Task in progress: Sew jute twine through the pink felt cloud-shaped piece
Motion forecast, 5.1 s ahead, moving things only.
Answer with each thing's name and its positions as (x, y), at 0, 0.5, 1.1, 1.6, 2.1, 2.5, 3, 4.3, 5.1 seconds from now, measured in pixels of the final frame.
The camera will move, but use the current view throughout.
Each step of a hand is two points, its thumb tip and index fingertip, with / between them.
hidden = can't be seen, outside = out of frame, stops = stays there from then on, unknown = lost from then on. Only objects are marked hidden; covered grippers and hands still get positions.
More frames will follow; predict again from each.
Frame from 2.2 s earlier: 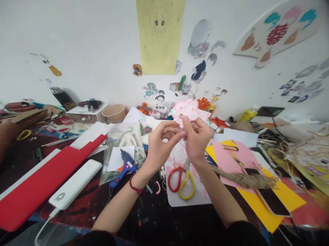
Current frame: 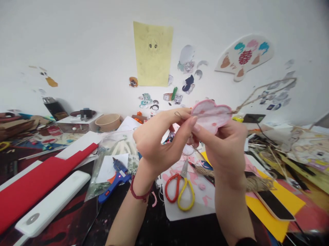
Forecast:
pink felt cloud ornament with twine loop: (211, 116) (223, 123) (220, 122) (218, 123) (218, 122) (216, 122) (219, 122) (229, 119) (229, 119)
thin metal needle: (181, 116) (182, 118) (191, 124) (185, 119) (181, 122) (179, 125) (180, 123) (186, 130) (193, 132)
left hand: (191, 120)/(199, 119) (198, 122)/(206, 123) (196, 123)/(210, 129) (195, 125)/(201, 125) (197, 128)/(198, 131) (192, 124)/(193, 123) (196, 124)/(196, 124) (201, 124)/(206, 131) (202, 124)/(207, 131)
right hand: (191, 125)/(195, 135) (197, 131)/(201, 144) (195, 127)/(203, 141) (193, 129)/(198, 143) (195, 129)/(203, 148) (193, 129)/(197, 142) (196, 130)/(199, 141) (202, 126)/(206, 137) (201, 127)/(206, 137)

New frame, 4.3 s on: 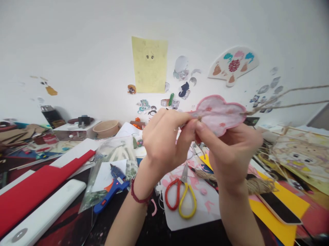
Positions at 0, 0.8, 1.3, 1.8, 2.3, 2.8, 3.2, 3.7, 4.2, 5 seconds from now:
pink felt cloud ornament with twine loop: (220, 115) (220, 115) (222, 118) (223, 119) (217, 122) (223, 118) (224, 118) (226, 119) (224, 120) (232, 121)
thin metal needle: (181, 126) (188, 128) (188, 123) (191, 131) (190, 133) (190, 136) (190, 136) (191, 139) (191, 140) (191, 149)
left hand: (194, 120)/(199, 126) (196, 120)/(200, 127) (196, 120)/(197, 122) (194, 122)/(201, 125) (194, 126)/(199, 128) (199, 126)/(202, 125) (197, 125)/(203, 124) (199, 128)/(205, 128) (196, 126)/(204, 125) (204, 135)/(212, 133)
right hand: (196, 124)/(201, 134) (196, 124)/(201, 134) (193, 126)/(201, 135) (197, 125)/(199, 122) (193, 127)/(196, 122) (197, 123)/(202, 135) (197, 123)/(202, 135) (197, 123)/(203, 135) (198, 124)/(201, 133) (198, 127)/(206, 142)

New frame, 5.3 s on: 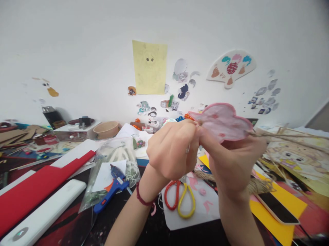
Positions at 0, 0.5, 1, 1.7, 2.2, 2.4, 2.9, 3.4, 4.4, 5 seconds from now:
pink felt cloud ornament with twine loop: (225, 122) (220, 119) (225, 118) (222, 121) (227, 121) (227, 121) (220, 124) (217, 124) (224, 125) (221, 124)
thin metal needle: (190, 146) (190, 138) (188, 135) (187, 137) (187, 138) (187, 139) hidden hidden (185, 151) (186, 151)
right hand: (195, 127)/(200, 139) (193, 127)/(197, 135) (199, 125)/(203, 127) (196, 127)/(201, 140) (197, 127)/(202, 138) (198, 127)/(201, 140) (192, 129)/(202, 141) (194, 126)/(205, 147) (193, 129)/(199, 141) (193, 128)/(201, 145)

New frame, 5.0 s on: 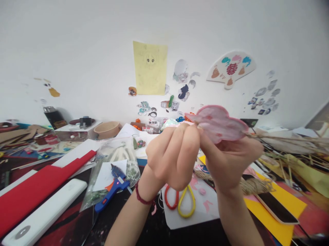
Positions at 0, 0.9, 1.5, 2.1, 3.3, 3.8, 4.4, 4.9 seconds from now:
right hand: (193, 128)/(201, 144) (197, 127)/(207, 146) (194, 128)/(200, 139) (195, 129)/(202, 143) (195, 128)/(198, 141) (195, 128)/(199, 141) (194, 128)/(205, 150) (196, 127)/(200, 141)

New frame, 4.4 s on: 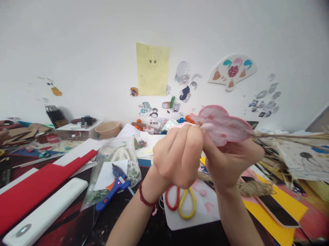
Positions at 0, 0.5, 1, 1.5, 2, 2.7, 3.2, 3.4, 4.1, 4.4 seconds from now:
pink felt cloud ornament with twine loop: (223, 126) (228, 125) (229, 126) (230, 126) (230, 126) (219, 128) (228, 123) (228, 123) (230, 124) (231, 124)
right hand: (197, 129)/(208, 152) (200, 128)/(203, 142) (200, 130)/(206, 145) (200, 130)/(205, 143) (201, 131)/(206, 144) (197, 132)/(199, 138) (201, 130)/(206, 140) (201, 130)/(205, 139) stops

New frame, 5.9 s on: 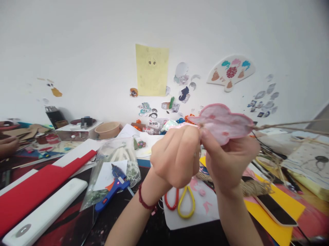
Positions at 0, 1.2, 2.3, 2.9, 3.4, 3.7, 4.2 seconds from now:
pink felt cloud ornament with twine loop: (224, 124) (217, 122) (210, 122) (203, 122) (211, 120) (211, 120) (209, 124)
thin metal needle: hidden (190, 147) (188, 141) (187, 135) (179, 135) (180, 136) (187, 138)
left hand: (196, 132)/(202, 133) (190, 129)/(195, 130) (188, 126)/(191, 133) (186, 125)/(189, 128) (185, 126)/(190, 129) (185, 126)/(188, 128) (188, 127)/(193, 131)
right hand: (200, 128)/(203, 140) (195, 128)/(197, 134) (191, 128)/(193, 140) (188, 129)/(193, 140) (191, 126)/(191, 131) (190, 127)/(193, 133) (189, 130)/(193, 138)

